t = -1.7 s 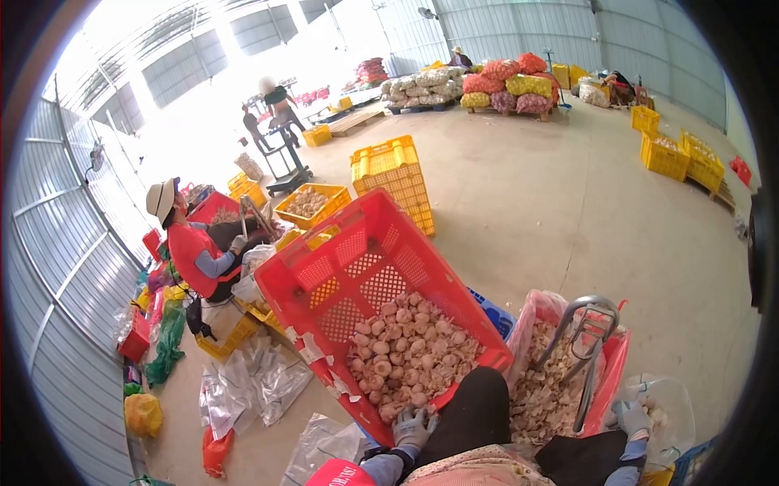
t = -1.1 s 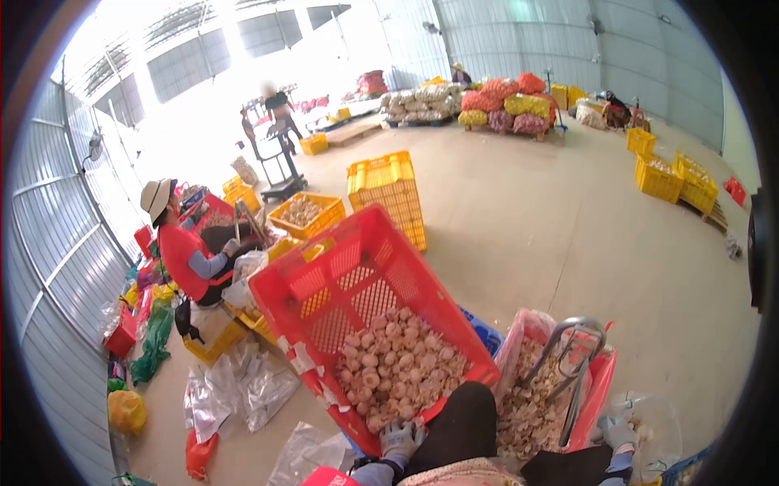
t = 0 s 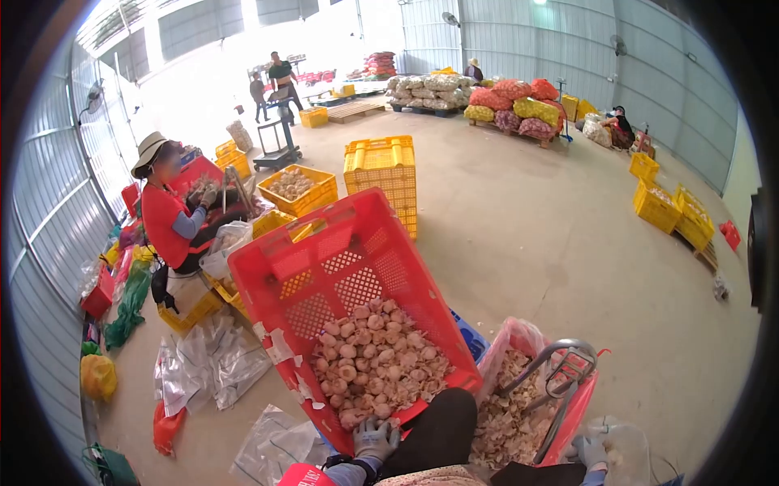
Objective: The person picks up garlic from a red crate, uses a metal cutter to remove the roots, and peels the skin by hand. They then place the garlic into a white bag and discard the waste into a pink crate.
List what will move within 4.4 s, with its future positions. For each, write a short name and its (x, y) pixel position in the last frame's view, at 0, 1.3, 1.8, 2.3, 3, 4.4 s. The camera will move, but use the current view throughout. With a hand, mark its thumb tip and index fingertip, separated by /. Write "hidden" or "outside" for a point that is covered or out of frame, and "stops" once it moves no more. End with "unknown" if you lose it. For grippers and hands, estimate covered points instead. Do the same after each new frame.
right hand: (578, 447)/(577, 444) (584, 429)/(574, 442) (581, 445)/(580, 443) stops

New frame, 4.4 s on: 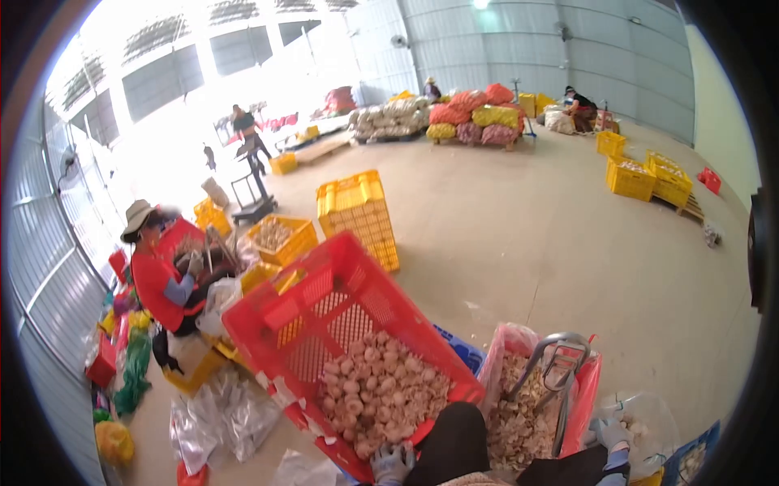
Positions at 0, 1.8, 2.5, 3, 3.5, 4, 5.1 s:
left hand: (409, 452)/(400, 449) (416, 458)/(402, 453) (410, 452)/(401, 448) (411, 452)/(401, 449) (411, 453)/(401, 449) (410, 452)/(401, 448) (376, 374)/(368, 369)
right hand: (594, 426)/(597, 427) (592, 431)/(600, 423) (596, 427)/(599, 424) (597, 422)/(596, 426) (598, 422)/(596, 427) (595, 430)/(594, 426) (613, 425)/(614, 421)

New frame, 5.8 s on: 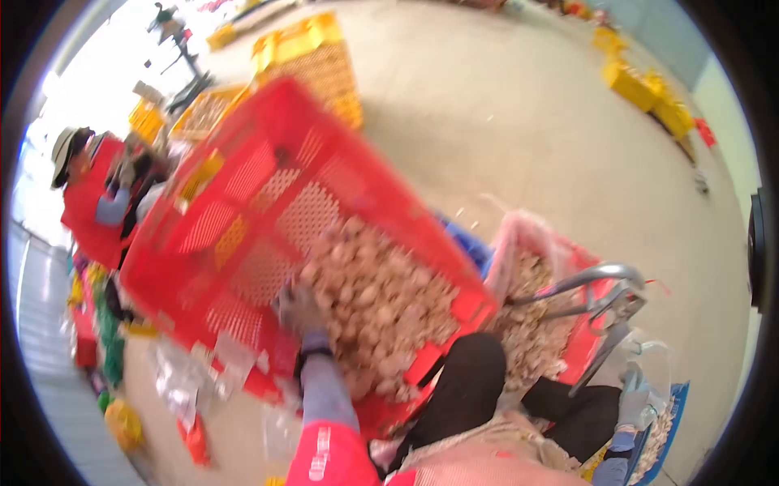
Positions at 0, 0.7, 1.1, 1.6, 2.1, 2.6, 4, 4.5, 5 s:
metal lever cutter: (606, 312) (606, 312) (606, 312) (606, 312) (606, 312) (606, 312) (591, 304) (600, 308) (600, 308)
white garlic bulb: (315, 281) (333, 304) (464, 332) (568, 416) (586, 432) (562, 402) (587, 341) (589, 400) (571, 410)
pinkish garlic bulb: hidden (315, 304) (458, 371) (538, 433) hidden hidden (573, 370) (561, 431) (557, 421)
left hand: (301, 289)/(284, 285) (341, 306)/(322, 298) (457, 341)/(470, 330) (556, 415)/(561, 398) (554, 437)/(562, 403) (560, 419)/(561, 380) (578, 344)/(590, 350) (583, 412)/(578, 412) (575, 426)/(573, 395)
right hand: (630, 373)/(631, 369) (632, 374)/(633, 370) (634, 395)/(636, 386) (578, 435)/(579, 405) (594, 429)/(583, 423) (582, 405)/(582, 390) (578, 383)/(577, 377) (588, 407)/(591, 384) (591, 397)/(564, 402)

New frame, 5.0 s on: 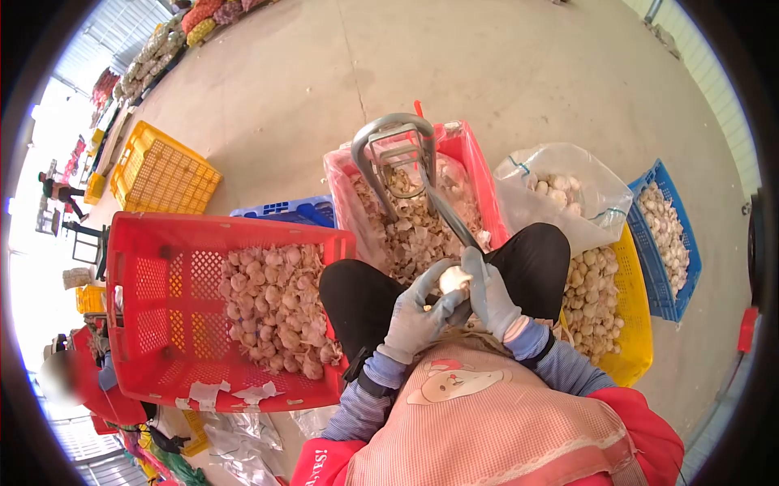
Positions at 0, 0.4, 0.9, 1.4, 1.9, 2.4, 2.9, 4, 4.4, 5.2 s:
metal lever cutter: (405, 173) (405, 173) (403, 167) (404, 174) (404, 174) (404, 174) (404, 174) (404, 174) (401, 157) (403, 162)
white garlic bulb: (454, 281) (413, 258) (402, 216) (442, 255) (461, 295) (462, 273) (504, 248) hidden hidden hidden
pinkish garlic bulb: (424, 304) (412, 299) (425, 297) (437, 295) (435, 321) (436, 304) (457, 304) (415, 249) (409, 213) (410, 217)
left hand: (460, 296)/(446, 265) (406, 263)/(415, 249) (407, 218)/(405, 209) (440, 269)/(427, 246) (434, 288)/(445, 286) (435, 270)/(435, 253) (461, 275)/(464, 274) (427, 264)/(412, 229) (417, 222)/(407, 202) (407, 225)/(416, 215)
right hand: (467, 255)/(451, 276) (472, 219)/(477, 194) (446, 234)/(455, 224) (455, 267)/(445, 258) (465, 316)/(449, 276) (463, 298)/(461, 250) (509, 265)/(501, 251) (457, 227)/(470, 180) (451, 246)/(449, 241) (449, 227)/(457, 205)

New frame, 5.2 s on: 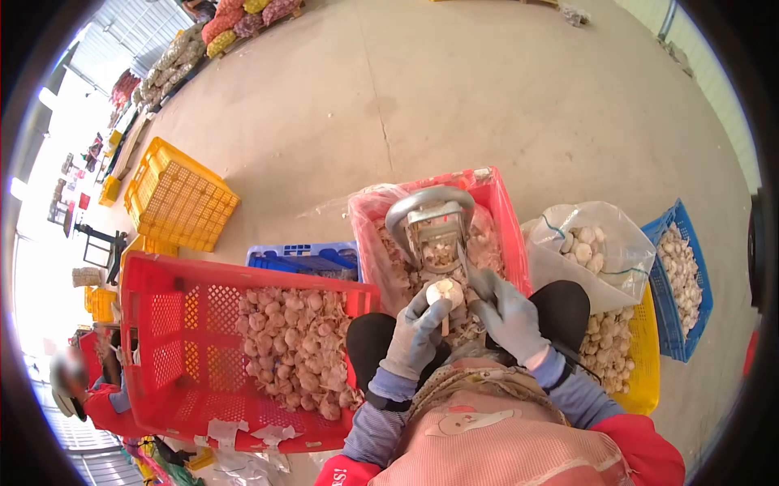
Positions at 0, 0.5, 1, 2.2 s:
metal lever cutter: (439, 233) (435, 250) (441, 250) (438, 257)
pinkish garlic bulb: (444, 294) (492, 334) (439, 331) (469, 348)
left hand: (442, 304)/(450, 290) (458, 356)/(455, 344) (449, 338)/(437, 312) (478, 366)/(460, 325)
right hand: (481, 303)/(490, 279) (502, 317)/(483, 330) (499, 324)/(503, 308) (468, 352)/(467, 330)

